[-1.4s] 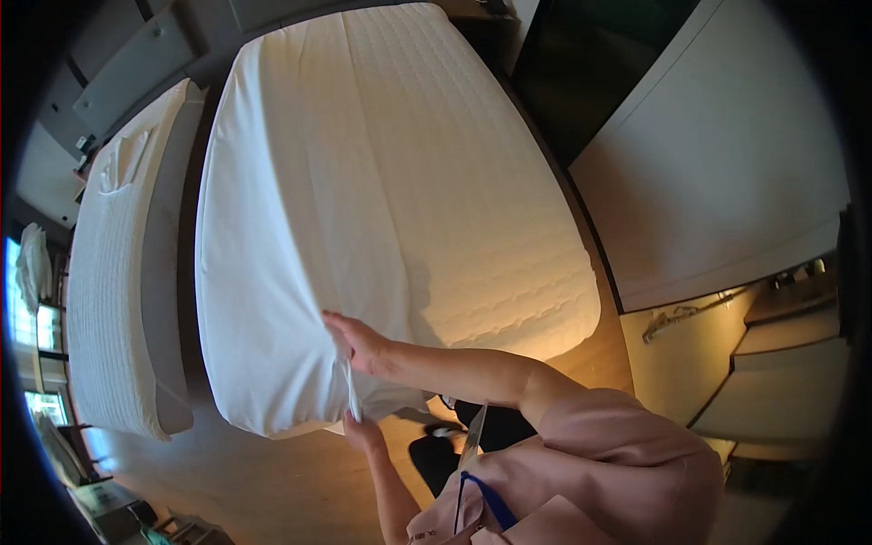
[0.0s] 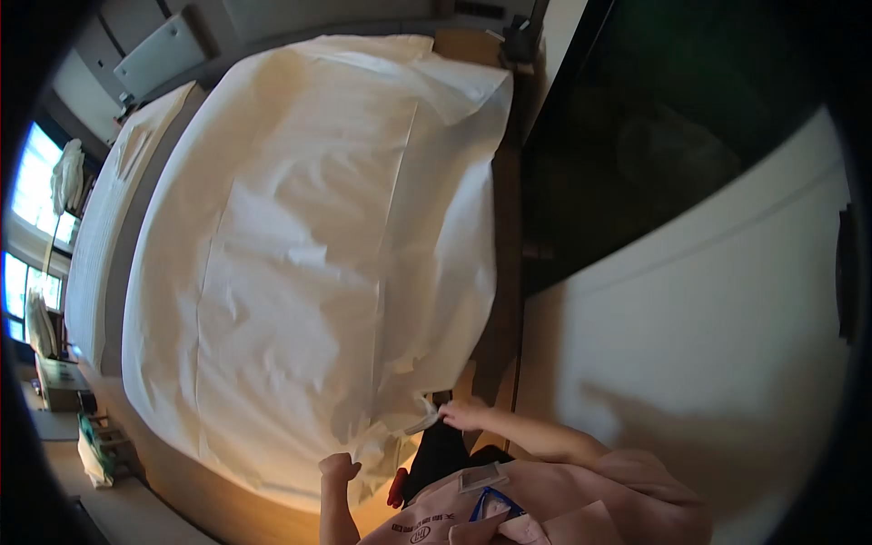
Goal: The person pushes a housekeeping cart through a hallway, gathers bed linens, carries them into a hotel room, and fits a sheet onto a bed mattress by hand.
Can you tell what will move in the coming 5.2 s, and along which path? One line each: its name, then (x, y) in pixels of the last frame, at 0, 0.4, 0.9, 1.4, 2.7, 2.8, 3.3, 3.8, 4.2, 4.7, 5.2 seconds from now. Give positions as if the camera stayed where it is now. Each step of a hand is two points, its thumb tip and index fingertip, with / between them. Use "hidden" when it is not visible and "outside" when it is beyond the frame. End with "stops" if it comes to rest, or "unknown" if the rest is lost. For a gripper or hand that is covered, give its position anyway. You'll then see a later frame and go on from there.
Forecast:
white bed sheet: (320, 259) (282, 200) (282, 200) (282, 200) (282, 200) (282, 200) (282, 200) (373, 73) (369, 62) (366, 65) (362, 95)
black corded telephone: (518, 45) (518, 45) (518, 45) (518, 45) (469, 30) stops
left hand: (358, 455)/(349, 455) (493, 154)/(488, 153) (450, 81)/(439, 82) (439, 67)/(421, 70) (461, 18)/(462, 23) (461, 20)/(459, 26) (392, 69)/(384, 69) (443, 48)/(437, 48) (416, 82)/(407, 82) (416, 95)/(404, 92) (424, 107)/(414, 106)
right hand: (445, 418)/(442, 413) (550, 241)/(550, 245) (537, 79)/(529, 83) (538, 78)/(526, 74) (511, 39)/(512, 39) (499, 42)/(499, 42) (420, 34)/(418, 34) (440, 31)/(439, 28) (424, 43)/(416, 52) (432, 57)/(435, 58) (419, 39)/(425, 50)

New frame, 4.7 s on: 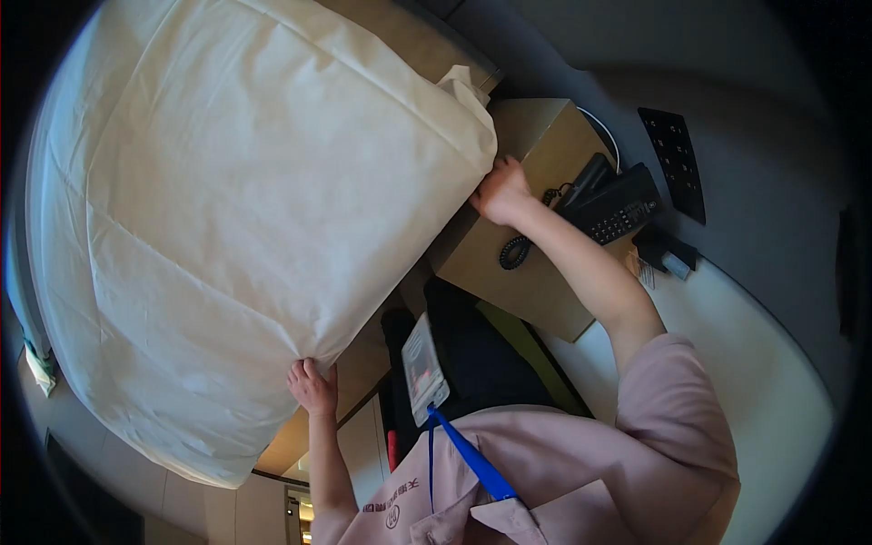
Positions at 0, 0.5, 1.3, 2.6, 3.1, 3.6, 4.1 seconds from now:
white bed sheet: (252, 218) (248, 226) (249, 249) (299, 95) (202, 208) (187, 311) (173, 392)
left hand: (327, 366)/(308, 358) (331, 379)/(317, 371) (355, 368)/(352, 364) (480, 128)/(478, 126) (487, 122)/(490, 114) (270, 422)/(269, 422) (303, 459)/(301, 456)
right hand: (474, 195)/(484, 183) (502, 114)/(488, 139) (535, 120)/(535, 127) (486, 92)/(478, 92) (446, 34)/(444, 23) (311, 282)/(306, 271) (204, 392)/(181, 385)

